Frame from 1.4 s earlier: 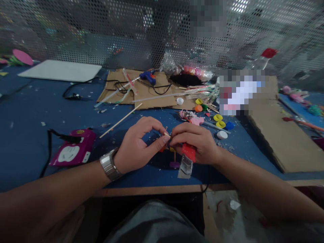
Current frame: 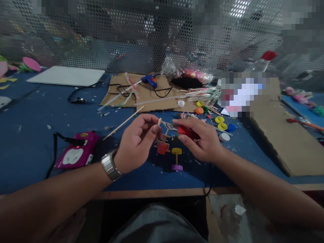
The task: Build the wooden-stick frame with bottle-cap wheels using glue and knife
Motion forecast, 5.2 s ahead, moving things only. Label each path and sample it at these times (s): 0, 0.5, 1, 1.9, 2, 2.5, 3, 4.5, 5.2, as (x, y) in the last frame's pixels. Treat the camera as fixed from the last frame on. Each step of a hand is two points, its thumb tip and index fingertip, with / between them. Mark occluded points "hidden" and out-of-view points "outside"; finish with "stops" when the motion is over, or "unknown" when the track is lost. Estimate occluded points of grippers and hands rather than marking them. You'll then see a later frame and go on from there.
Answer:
red utility knife: (185, 132) (182, 137) (180, 138) (180, 139) (180, 140) (180, 139) (180, 140) (177, 139) (180, 136)
short wooden stick: (159, 124) (163, 127) (158, 127) (159, 131) (159, 130) (158, 128) hidden hidden (155, 125)
left hand: (162, 125)/(159, 124) (167, 130)/(164, 127) (159, 128)/(163, 130) (162, 137)/(162, 142) (165, 140)/(163, 143) (167, 136)/(163, 138) (168, 136)/(162, 141) (167, 133)/(157, 142) (166, 132)/(158, 139)
right hand: (178, 137)/(172, 124) (174, 143)/(172, 130) (174, 144)/(170, 131) (174, 146)/(170, 133) (175, 145)/(170, 133) (175, 144)/(169, 130) (175, 144)/(169, 131) (173, 142)/(167, 128) (173, 141)/(169, 125)

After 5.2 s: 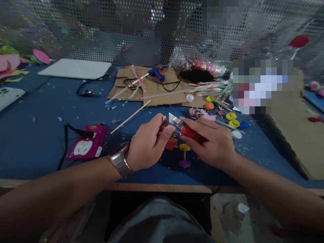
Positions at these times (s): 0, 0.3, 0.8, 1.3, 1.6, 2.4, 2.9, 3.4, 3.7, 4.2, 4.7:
red utility knife: (189, 132) (186, 136) (187, 136) (187, 135) (191, 129) (196, 127) (193, 130) (188, 134) stops
left hand: (175, 126)/(166, 134) (175, 127)/(167, 135) (176, 128)/(167, 136) (175, 126)/(165, 136) (171, 125)/(164, 137) (172, 127)/(172, 133) (173, 126)/(172, 134) (172, 127)/(171, 137) (170, 128)/(171, 137) (170, 128)/(171, 137) (167, 129)/(171, 137)
right hand: (181, 136)/(178, 120) (182, 139)/(176, 124) (181, 140)/(177, 124) (181, 138)/(178, 122) (183, 133)/(181, 117) (186, 132)/(184, 118) (185, 135)/(180, 122) (182, 139)/(175, 124) stops

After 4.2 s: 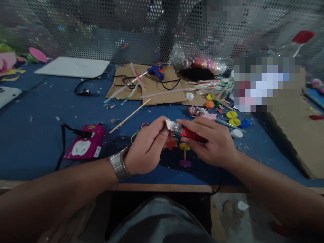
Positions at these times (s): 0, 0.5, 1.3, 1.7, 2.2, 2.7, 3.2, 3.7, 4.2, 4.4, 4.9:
left hand: (169, 128)/(171, 137) (167, 128)/(171, 137) (174, 130)/(173, 136) (175, 130)/(171, 136) (169, 129)/(166, 139) (167, 129)/(171, 141) (169, 133)/(169, 142) (175, 134)/(169, 141) (175, 132)/(169, 141) stops

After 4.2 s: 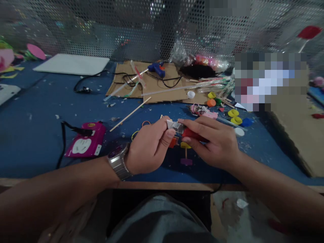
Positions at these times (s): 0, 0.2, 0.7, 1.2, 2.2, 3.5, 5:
left hand: (177, 130)/(170, 139) (177, 130)/(170, 139) (176, 128)/(168, 140) (179, 128)/(171, 136) (170, 126)/(174, 131) (177, 136)/(174, 139) (176, 130)/(168, 142)

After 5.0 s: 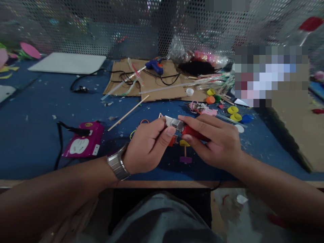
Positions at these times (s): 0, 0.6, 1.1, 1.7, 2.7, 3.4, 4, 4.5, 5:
red utility knife: (188, 131) (194, 119) (195, 120) (197, 110) (194, 129) (195, 132) stops
short wooden stick: hidden (164, 119) (165, 121) (158, 116) (179, 124) (185, 112) (185, 117) (186, 119) (180, 124)
wooden-stick frame with orange cap: (173, 140) (173, 140) (173, 140) (173, 140) (173, 140) (171, 132) (172, 128) (171, 129) (175, 134)
left hand: (174, 129)/(166, 141) (172, 121)/(172, 133) (173, 122)/(174, 126) (170, 115)/(163, 115) (178, 128)/(176, 126) (173, 133)/(173, 118) (171, 121)/(170, 117) (172, 121)/(166, 119) (179, 131)/(174, 125)
right hand: (183, 135)/(178, 118) (188, 125)/(183, 113) (191, 124)/(184, 112) (190, 113)/(189, 106) (179, 128)/(176, 116) (185, 117)/(181, 111) (188, 118)/(180, 115) (189, 120)/(181, 117) (185, 125)/(181, 122)

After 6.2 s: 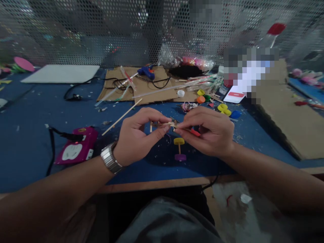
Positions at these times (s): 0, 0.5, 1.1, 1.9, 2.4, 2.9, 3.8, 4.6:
short wooden stick: (173, 125) (174, 127) (174, 128) (188, 154) (185, 181) (183, 180) (179, 131) (180, 131)
wooden-stick frame with orange cap: (161, 126) (161, 128) (160, 130) (166, 141) (171, 156) (170, 157) (165, 136) (163, 135)
left hand: (169, 126)/(170, 124) (174, 130)/(176, 128) (174, 132)/(175, 128) (183, 148)/(182, 144) (182, 167)/(190, 164) (185, 170)/(183, 161) (179, 131)/(172, 127) (176, 126)/(169, 124)
right hand: (178, 129)/(175, 132) (178, 132)/(178, 136) (178, 134)/(179, 135) (214, 137)/(188, 116) (204, 130)/(185, 116) (200, 130)/(182, 120) (180, 137)/(192, 145) (191, 119)/(191, 137)

